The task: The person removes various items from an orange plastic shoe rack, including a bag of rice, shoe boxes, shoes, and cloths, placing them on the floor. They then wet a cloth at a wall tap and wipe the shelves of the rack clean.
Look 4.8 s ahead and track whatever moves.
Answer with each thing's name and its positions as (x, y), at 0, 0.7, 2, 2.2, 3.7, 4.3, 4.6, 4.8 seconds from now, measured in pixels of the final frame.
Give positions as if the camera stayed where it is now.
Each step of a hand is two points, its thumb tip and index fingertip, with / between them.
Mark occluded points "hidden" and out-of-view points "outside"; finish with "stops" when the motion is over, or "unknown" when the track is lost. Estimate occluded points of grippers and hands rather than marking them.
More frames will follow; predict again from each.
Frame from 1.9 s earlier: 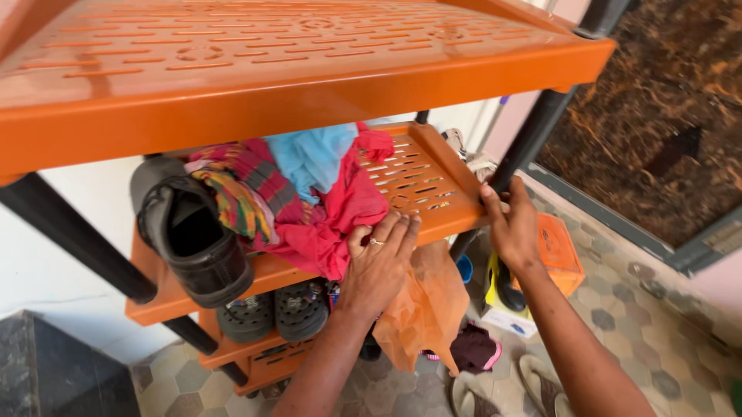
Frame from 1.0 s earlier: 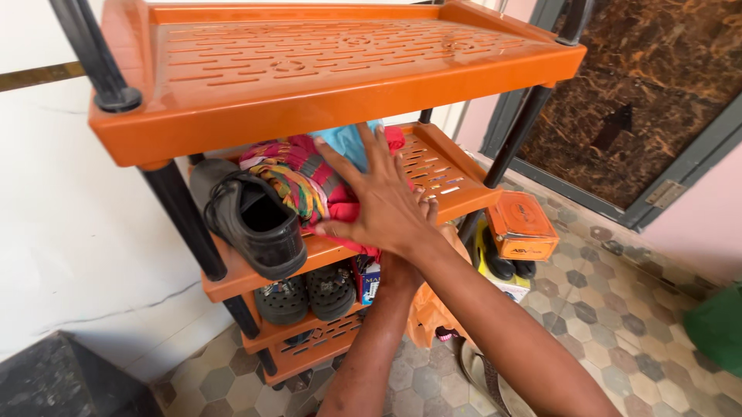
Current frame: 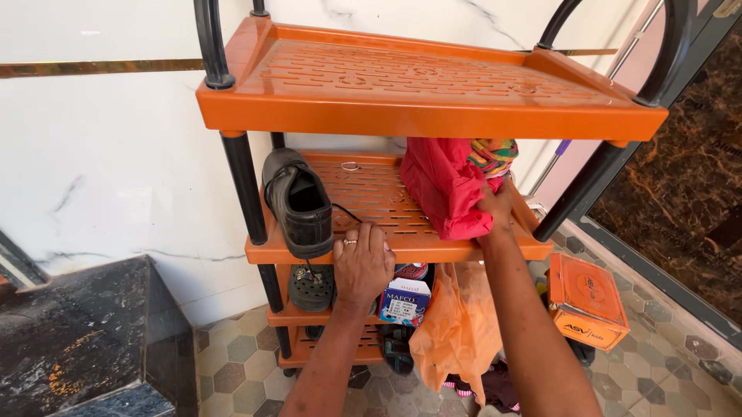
bundle of red, blue and striped cloths: (454, 183) (527, 229) outside outside stops
black lace-up shoe: (297, 202) (297, 202) hidden hidden (304, 195) (412, 202) (500, 221) (550, 249)
left hand: (381, 242)/(378, 238) (407, 244)/(394, 224) outside/(586, 406) outside/(586, 407) (312, 281)/(298, 251) (369, 290)/(366, 252) (478, 311)/(484, 284) (527, 345)/(534, 321)
right hand: (478, 175)/(482, 165) (552, 252)/(565, 226) outside/(633, 413) outside/(617, 400) (312, 241)/(331, 199) (421, 283)/(452, 252) (500, 320)/(536, 305) (547, 344)/(584, 339)

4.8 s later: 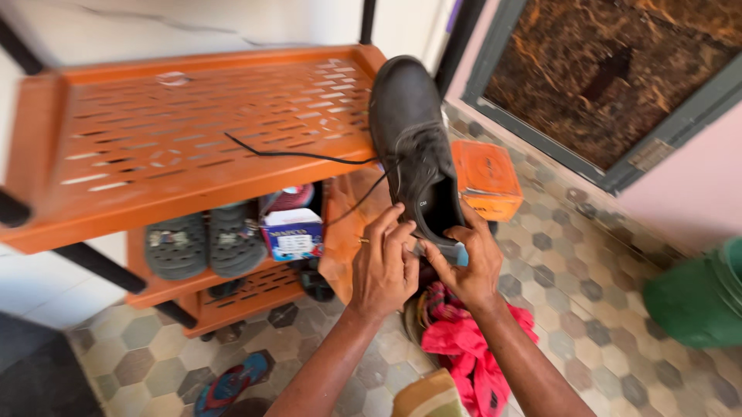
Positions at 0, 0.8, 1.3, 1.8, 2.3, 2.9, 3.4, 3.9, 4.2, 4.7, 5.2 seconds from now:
black lace-up shoe: (415, 151) (457, 259) (455, 270) (452, 281) stops
orange plastic bag: (351, 226) (351, 226) (351, 226) (368, 222) (415, 243) (466, 262) (469, 277) (532, 264) (543, 287) stops
left hand: (405, 246)/(407, 222) (447, 310)/(456, 280) (428, 282)/(436, 263) (348, 261)/(351, 245) (368, 262)/(350, 228) (432, 267)/(405, 240) (438, 295)/(420, 243) (491, 308)/(487, 266) (474, 280)/(475, 253) (367, 252)/(366, 245) (289, 250)/(283, 236)
right hand: (424, 241)/(452, 229) (466, 294)/(479, 277) (432, 253)/(438, 232) (373, 247)/(390, 205) (451, 217)/(437, 209) (484, 224)/(450, 219) (445, 260)/(454, 244) (504, 260)/(542, 250) (491, 244)/(500, 238) (369, 248)/(369, 239) (312, 243)/(329, 216)

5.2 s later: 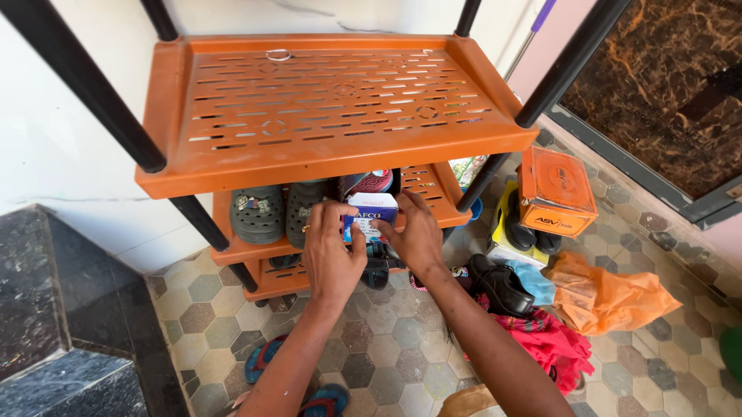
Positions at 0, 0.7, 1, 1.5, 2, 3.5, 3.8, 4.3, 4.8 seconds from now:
blue and red Mafco shoe box: (370, 206) (401, 223) (421, 230) (428, 233) (477, 237) (649, 292) (615, 285) (581, 275) (581, 275)
left hand: (354, 226)/(350, 212) (390, 248)/(372, 205) (417, 267)/(399, 225) (441, 285)/(427, 252) (505, 293)/(493, 257) (622, 315)/(638, 275) (571, 320)/(597, 286) (498, 263)/(503, 252) (304, 219)/(289, 194)
right hand: (373, 224)/(392, 199) (413, 253)/(426, 221) (443, 272)/(450, 241) (465, 290)/(471, 270) (523, 304)/(531, 263) (655, 339)/(677, 327) (601, 313)/(606, 307) (504, 250)/(502, 240) (326, 254)/(334, 206)

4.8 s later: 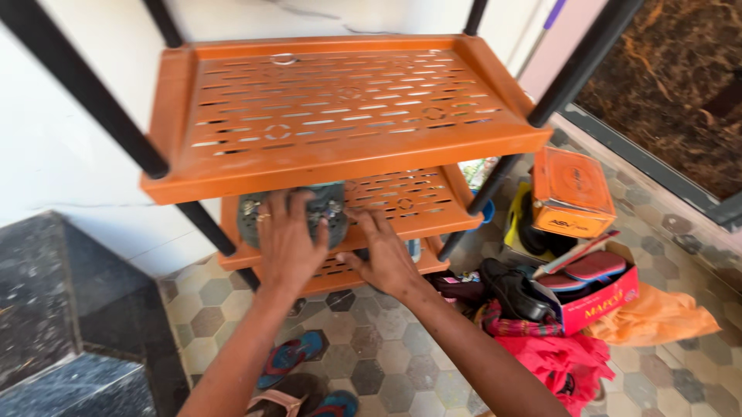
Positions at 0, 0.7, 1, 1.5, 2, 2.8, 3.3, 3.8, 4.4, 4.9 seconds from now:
grey-green clog: (255, 218) (282, 229) (312, 264) (433, 312) (521, 303) (559, 268) (552, 265) stops
grey-green clog: (327, 214) (328, 222) (362, 250) (494, 291) (572, 296) (606, 319) stops
black strap sandal: (382, 269) (382, 269) (382, 269) (382, 269) (382, 269) (382, 269) (382, 269) (382, 269) (392, 282) (390, 322)
blue and grey slip-on shoe: (408, 251) (408, 251) (408, 251) (408, 251) (408, 251) (408, 251) (408, 251) hidden hidden (404, 285)
left hand: (320, 221)/(305, 197) (293, 192)/(279, 170) (333, 238)/(318, 232) (459, 287)/(439, 275) (536, 290)/(524, 278) (530, 314)/(549, 289) (435, 286)/(442, 280) (358, 271)/(365, 247) (370, 279)/(377, 261) (390, 318)/(394, 305)
right hand: (342, 256)/(349, 209) (326, 207)/(340, 178) (359, 246)/(361, 225) (491, 282)/(489, 261) (566, 287)/(572, 273) (592, 285)/(590, 271) (447, 262)/(442, 257) (388, 266)/(389, 228) (395, 278)/(397, 257) (412, 312)/(408, 298)

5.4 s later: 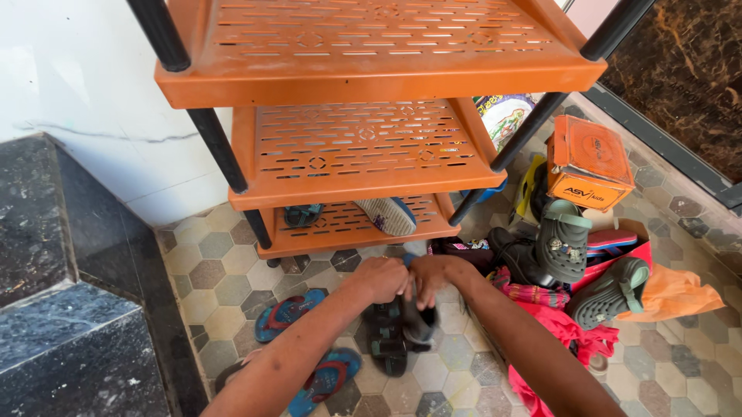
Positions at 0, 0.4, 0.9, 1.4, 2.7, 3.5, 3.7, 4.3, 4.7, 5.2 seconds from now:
blue and grey slip-on shoe: (386, 214) (386, 214) (368, 220) (318, 311) stops
black strap sandal: (301, 214) (301, 214) (301, 214) (301, 205) (342, 213) (341, 288) stops
maroon cloth with pink trim: (466, 251) (466, 251) (466, 251) (466, 251) (466, 251) (466, 251) (466, 251) (445, 248) (479, 250) (461, 266)
left hand: (390, 290)/(399, 292) (356, 260)/(358, 255) (315, 245)/(319, 234) (297, 235)/(302, 223) (322, 231)/(324, 222) (425, 258)/(432, 241) (440, 270)/(447, 254) (433, 277)/(437, 262) (437, 257)/(441, 236) (435, 226)/(430, 204)
right hand: (421, 305)/(406, 296) (394, 228)/(404, 197) (365, 247)/(372, 236) (310, 277)/(323, 269) (327, 253)/(332, 236) (432, 259)/(433, 253) (451, 271)/(451, 262) (453, 268)/(447, 258) (497, 249)/(502, 236) (476, 224)/(472, 208)

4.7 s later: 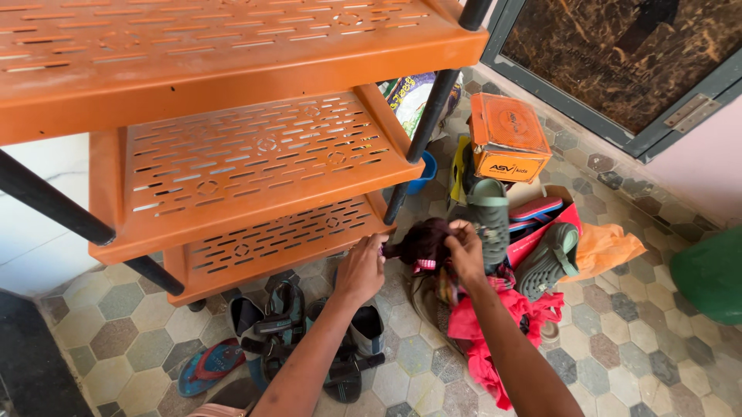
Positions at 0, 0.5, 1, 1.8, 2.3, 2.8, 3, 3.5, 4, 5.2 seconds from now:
maroon cloth with pink trim: (422, 244) (395, 264) (374, 243) (11, 379) outside outside outside hidden hidden hidden
printed rice bag stuffed with cloth: (417, 104) (417, 104) (417, 104) (417, 104) (417, 104) (417, 104) (417, 104) (417, 104) (417, 104) (476, 64)
left hand: (381, 257)/(383, 235) (370, 226)/(363, 204) (361, 212)/(355, 159) (22, 273)/outside outside (151, 181)/(129, 175) (259, 152)/(243, 151) (420, 142)/(423, 123) (493, 135)/(503, 101) (477, 127)/(453, 82)
right hand: (445, 239)/(448, 226) (410, 218)/(405, 202) (387, 213)/(385, 187) (88, 292)/(97, 263) outside (200, 187)/(195, 185) (286, 163)/(283, 169) (447, 147)/(443, 143) (488, 118)/(483, 114) (485, 60)/(491, 48)

